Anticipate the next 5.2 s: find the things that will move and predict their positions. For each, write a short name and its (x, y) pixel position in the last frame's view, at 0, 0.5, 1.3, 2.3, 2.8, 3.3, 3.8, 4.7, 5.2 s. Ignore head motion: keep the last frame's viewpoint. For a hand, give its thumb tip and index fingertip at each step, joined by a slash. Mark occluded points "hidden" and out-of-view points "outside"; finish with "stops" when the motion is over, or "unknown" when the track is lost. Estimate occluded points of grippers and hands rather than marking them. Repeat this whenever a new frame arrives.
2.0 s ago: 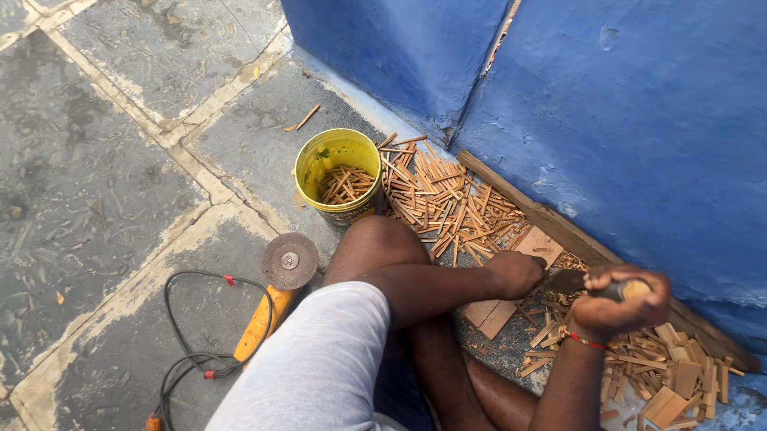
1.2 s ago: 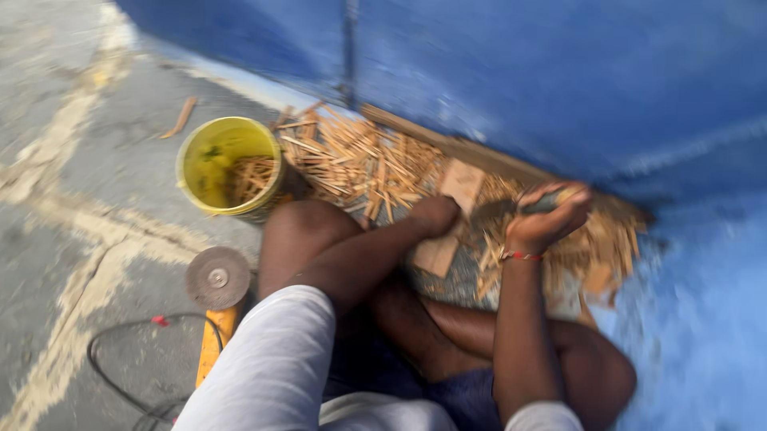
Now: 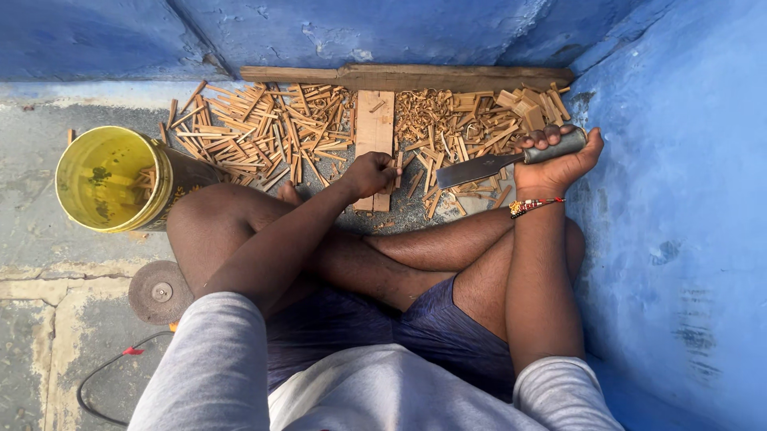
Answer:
wide chisel with grey handle: (511, 158) (506, 158) (490, 160) (487, 159) (486, 160) (485, 161) (489, 169) (439, 157) (436, 120)
thin wooden stick: (399, 168) (404, 172) (387, 141) hidden hidden hidden hidden (362, 121) (358, 114)
short wooden sliver: (378, 105) (378, 105) (378, 105) (378, 105) (346, 105) hidden hidden hidden hidden
left hand: (401, 172)/(395, 180) (409, 167)/(408, 164) (386, 133)/(391, 131) (361, 114)/(357, 90) (347, 108)/(340, 109) (386, 171)/(393, 156) (381, 217)/(382, 175) (357, 103)/(357, 115) (355, 115)/(352, 116)
right hand: (600, 131)/(567, 134) (595, 131)/(559, 134) (574, 129)/(540, 135) (567, 122)/(534, 129) (567, 119)/(533, 127) (559, 114)/(535, 130) (560, 123)/(534, 137) (428, 138)/(441, 133) (468, 105)/(468, 117)

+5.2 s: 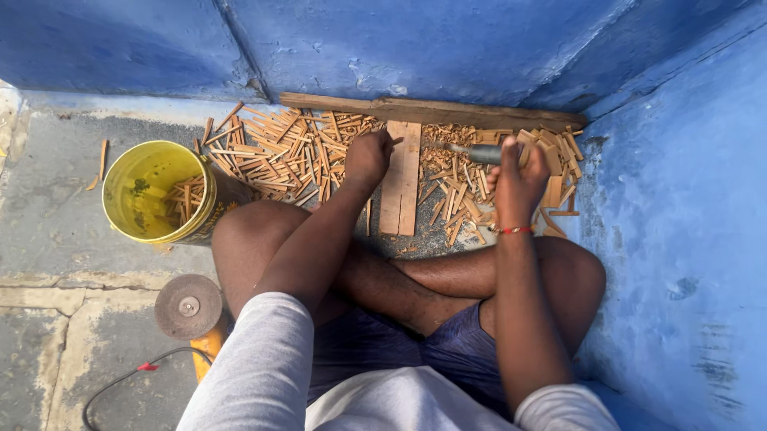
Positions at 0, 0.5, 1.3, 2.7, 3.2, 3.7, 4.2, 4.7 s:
wide chisel with grey handle: (477, 152) (465, 159) (428, 173) (423, 176) (414, 178) (414, 169) (413, 160) (415, 157)
thin wooden stick: (394, 142) (400, 129) (405, 131) hidden hidden hidden hidden (392, 142)
left hand: (392, 144)/(389, 144) (396, 145)/(398, 144) (407, 150)/(403, 143) (418, 189)/(425, 163) (413, 189)/(415, 165) (413, 174)/(415, 153) (411, 160)/(413, 148) (390, 154)/(393, 136)
right hand: (509, 141)/(507, 150) (439, 195)/(444, 184) (421, 191)/(426, 183) (418, 204)/(431, 174) (416, 208)/(419, 181) (413, 195)/(416, 177) (409, 182)/(412, 168) (411, 175)/(417, 158)

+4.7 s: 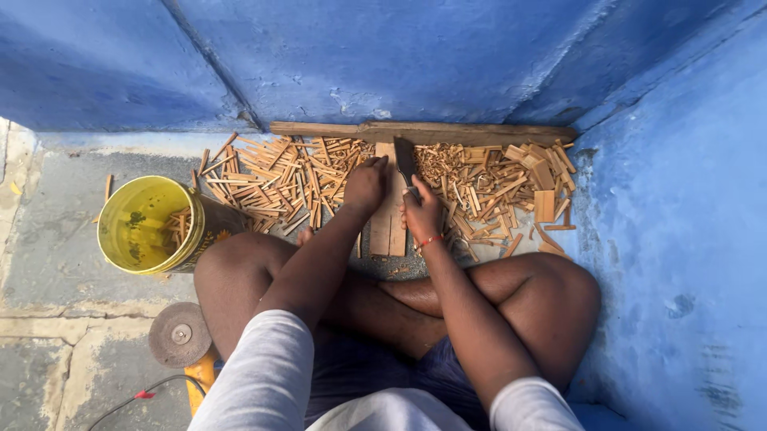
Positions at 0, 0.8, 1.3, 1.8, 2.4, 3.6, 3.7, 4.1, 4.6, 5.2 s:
wide chisel with grey handle: (409, 175) (429, 183) (423, 187) (418, 194) (410, 196) (404, 176) (407, 175) (425, 182) (416, 187) (423, 197)
thin wooden stick: (385, 160) (400, 152) (401, 151) hidden hidden hidden hidden (399, 150) (402, 151) hidden
left hand: (383, 173)/(386, 155) (395, 167)/(397, 164) (396, 166)/(402, 161) (412, 203)/(420, 175) (407, 211)/(411, 178) (393, 171)/(390, 144) (385, 167)/(386, 156) (393, 169)/(399, 164) (396, 167)/(399, 165) (415, 205)/(430, 178)
right hand: (405, 193)/(411, 175) (419, 202)/(432, 185) (414, 210)/(427, 190) (412, 217)/(423, 197) (408, 221)/(411, 200) (401, 194)/(407, 180) (407, 192)/(415, 173) (417, 203)/(428, 187) (409, 209)/(420, 192) (415, 217)/(427, 198)

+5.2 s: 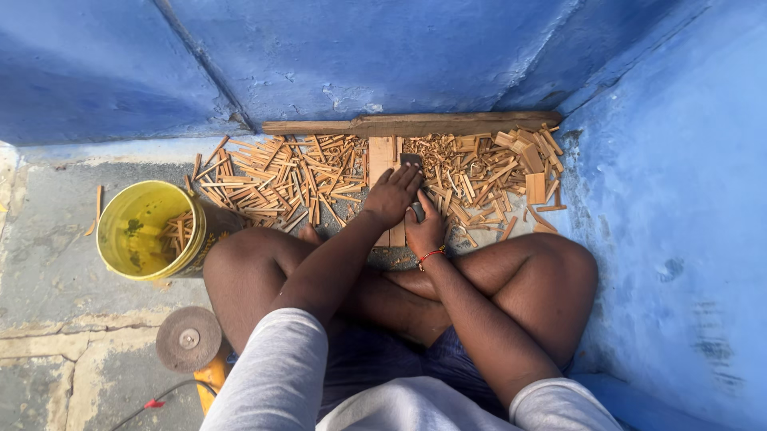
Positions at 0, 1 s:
left hand: (408, 198)/(420, 170) (398, 191)/(402, 168)

